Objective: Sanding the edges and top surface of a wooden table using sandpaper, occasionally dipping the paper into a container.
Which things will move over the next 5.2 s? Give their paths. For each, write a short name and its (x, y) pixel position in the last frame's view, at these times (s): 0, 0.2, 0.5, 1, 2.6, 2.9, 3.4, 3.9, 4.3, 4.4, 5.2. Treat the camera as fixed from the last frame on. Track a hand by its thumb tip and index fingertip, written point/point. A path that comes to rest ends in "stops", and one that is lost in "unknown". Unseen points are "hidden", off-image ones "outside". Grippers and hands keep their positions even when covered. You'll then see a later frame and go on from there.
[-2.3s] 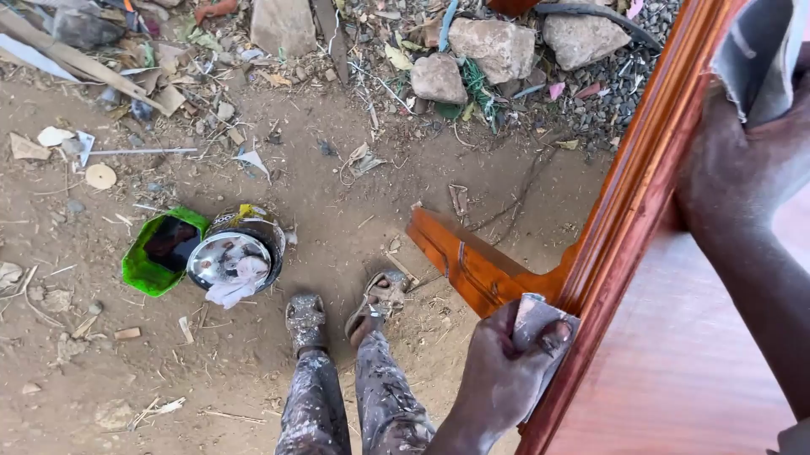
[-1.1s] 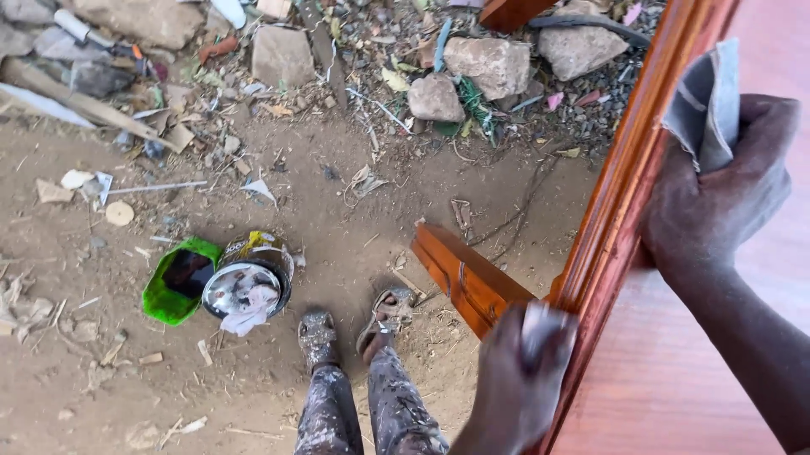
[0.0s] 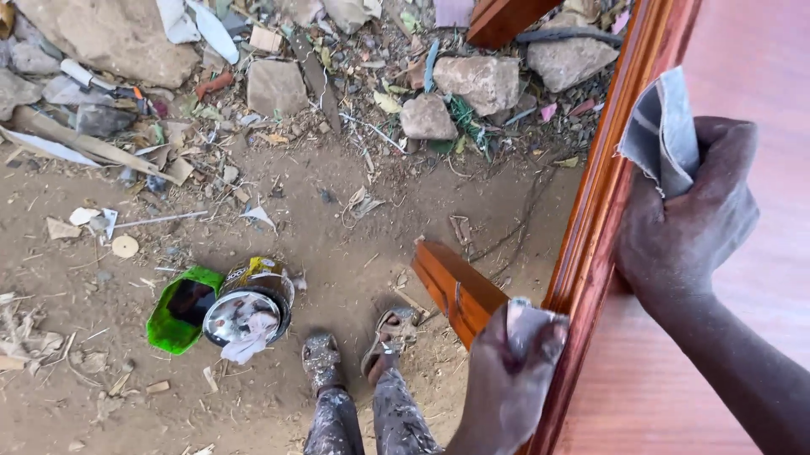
sandpaper-wrapped sanding block: (530, 330) (563, 208) (571, 202) (578, 171) hidden hidden (244, 335) (228, 337) (212, 362) (211, 362) (203, 369)
folded gray sandpaper sheet: (662, 130) (668, 122) (701, 114) (677, 131) (588, 158) (266, 327) (258, 301) (241, 308) (227, 334) (226, 334) (221, 343)
left hand: (569, 310)/(560, 301) (588, 241)/(577, 228) (599, 232)/(576, 202) (591, 192)/(587, 174) (346, 433)/(352, 424) (218, 354)/(213, 348) (203, 293)/(189, 310) (196, 295)/(192, 296) (195, 281)/(205, 295) (197, 284)/(206, 297) (204, 297)/(200, 304)
right hand: (665, 176)/(696, 141) (671, 169)/(703, 141) (670, 150)/(717, 136) (675, 174)/(714, 144) (538, 201)/(529, 200) (256, 345)/(264, 326) (237, 318)/(247, 310) (218, 323)/(240, 320) (209, 349)/(216, 331) (208, 349)/(216, 331) (204, 355)/(214, 336)

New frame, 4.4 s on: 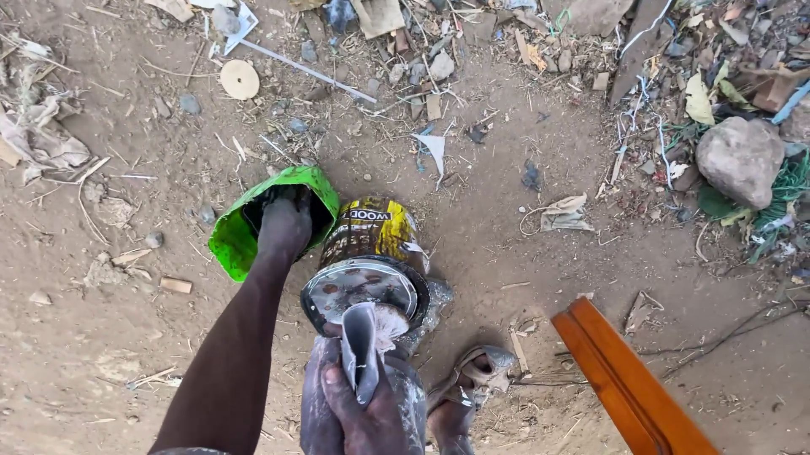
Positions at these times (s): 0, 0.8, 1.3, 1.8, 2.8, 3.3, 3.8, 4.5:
sandpaper-wrapped sanding block: (319, 392) (308, 410) hidden hidden hidden hidden hidden hidden
folded gray sandpaper sheet: (359, 350) (352, 370) outside hidden hidden hidden hidden hidden
left hand: (305, 199)/(304, 221) (301, 220)/(288, 224) (518, 437)/(495, 371) unknown
right hand: (328, 369)/(337, 326) (325, 391)/(338, 340) outside unknown

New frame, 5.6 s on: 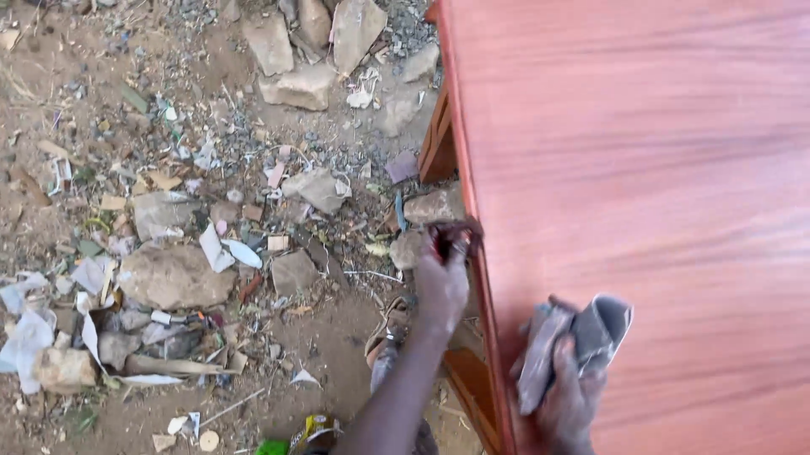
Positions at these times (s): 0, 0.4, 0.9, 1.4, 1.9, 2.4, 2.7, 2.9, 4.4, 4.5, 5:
sandpaper-wrapped sanding block: (540, 354) (533, 282) (483, 81) (481, 81) (489, 221) outside outside outside outside outside outside
folded gray sandpaper sheet: (602, 331) (596, 269) (539, 50) (538, 53) (565, 223) outside outside outside outside outside outside
green plastic container: (272, 447) (272, 447) (272, 447) (272, 447) (272, 447) (272, 447) (272, 447) (272, 447) (272, 447) (272, 447) outside
left hand: (461, 242)/(457, 229) (440, 47)/(432, 44) (430, 22)/(421, 7) (430, 81)/(429, 72) (414, 59)/(411, 15) (469, 388)/(486, 385) (440, 329)/(455, 314) (471, 380)/(479, 367) outside outside outside/(272, 443)
right hand: (562, 333)/(554, 307) (554, 277)/(545, 279) (506, 52)/(512, 49) (505, 52)/(514, 52) (526, 216)/(532, 189) outside outside outside outside outside outside

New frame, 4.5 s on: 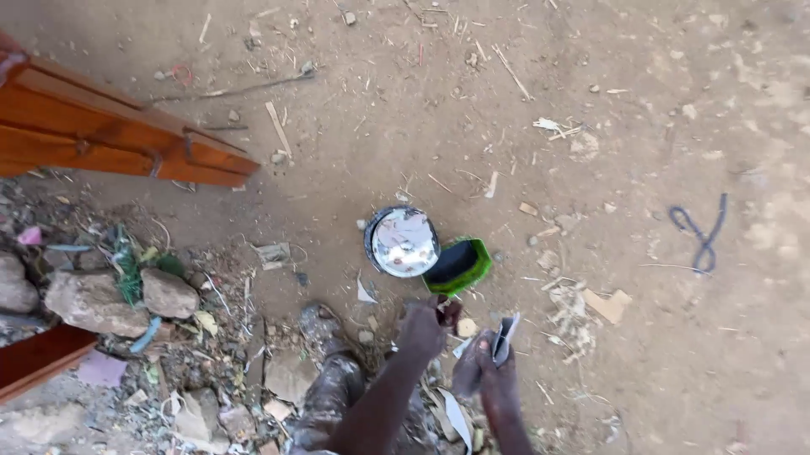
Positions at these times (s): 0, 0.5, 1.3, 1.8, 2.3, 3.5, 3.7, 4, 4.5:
sandpaper-wrapped sanding block: (470, 367) (467, 325) (257, 436) outside outside outside outside outside outside
folded gray sandpaper sheet: (504, 340) (492, 301) (233, 399) outside outside outside outside outside outside
green plastic container: (458, 267) (459, 267) (295, 384) outside outside outside outside outside outside
left hand: (445, 324)/(433, 311) (438, 278)/(423, 285) (223, 453)/(228, 447) outside outside outside outside outside outside
right hand: (482, 343)/(486, 336) (469, 302)/(474, 304) (225, 437)/(243, 392) outside outside outside outside outside outside

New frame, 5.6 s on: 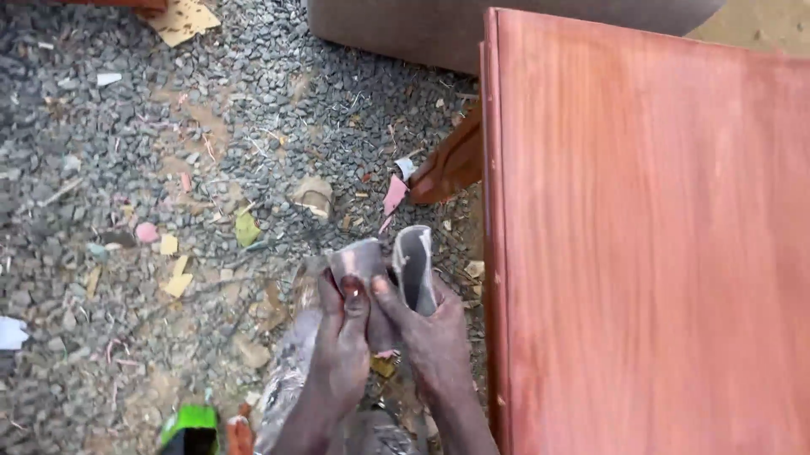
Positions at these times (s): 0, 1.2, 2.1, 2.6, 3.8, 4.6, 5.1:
sandpaper-wrapped sanding block: (363, 284) (479, 107) (486, 108) (495, 36) (484, 41) (522, 3) (477, 69)
folded gray sandpaper sheet: (415, 268) (562, 20) (563, 15) outside outside outside outside
left hand: (358, 285)/(351, 257) (477, 76)/(470, 111) (484, 82)/(457, 102) (494, 6)/(481, 37) (503, 25)/(468, 44) (530, 13)/outside (503, 74)/(472, 82)
right hand: (377, 277)/(381, 261) (569, 50)/(571, 17) (572, 24)/outside outside outside outside outside

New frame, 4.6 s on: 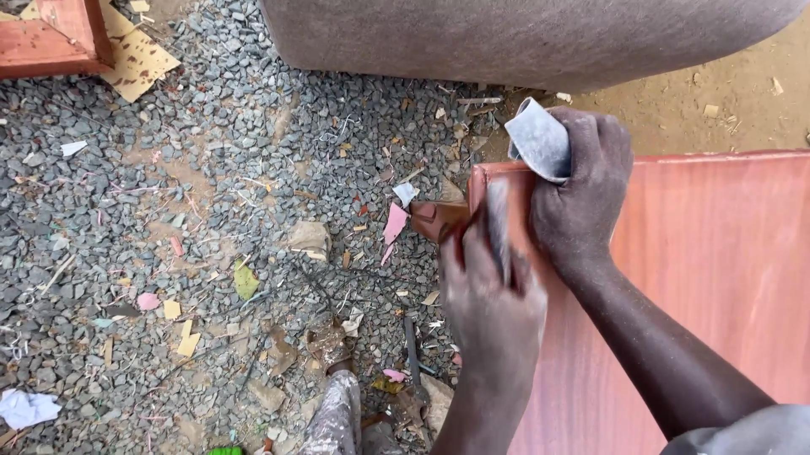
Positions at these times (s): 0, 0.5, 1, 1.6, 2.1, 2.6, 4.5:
sandpaper-wrapped sanding block: (499, 227) (454, 253) (475, 182) (492, 271) (490, 311) (499, 402) (480, 407)
folded gray sandpaper sheet: (539, 140) (549, 130) (544, 127) (538, 121) (538, 128) (565, 200) (565, 342)
left hand: (509, 240)/(486, 204) (484, 264)/(449, 265) (497, 218)/(471, 211) (506, 293)/(477, 260) (500, 321)/(480, 306) (504, 404)/(485, 396) (510, 440)/(496, 434)
right hand: (546, 152)/(546, 126) (570, 161)/(563, 115) (563, 166)/(557, 118) (557, 164)/(554, 110) (557, 173)/(553, 121) (573, 209)/(589, 180) (579, 355)/(585, 334)

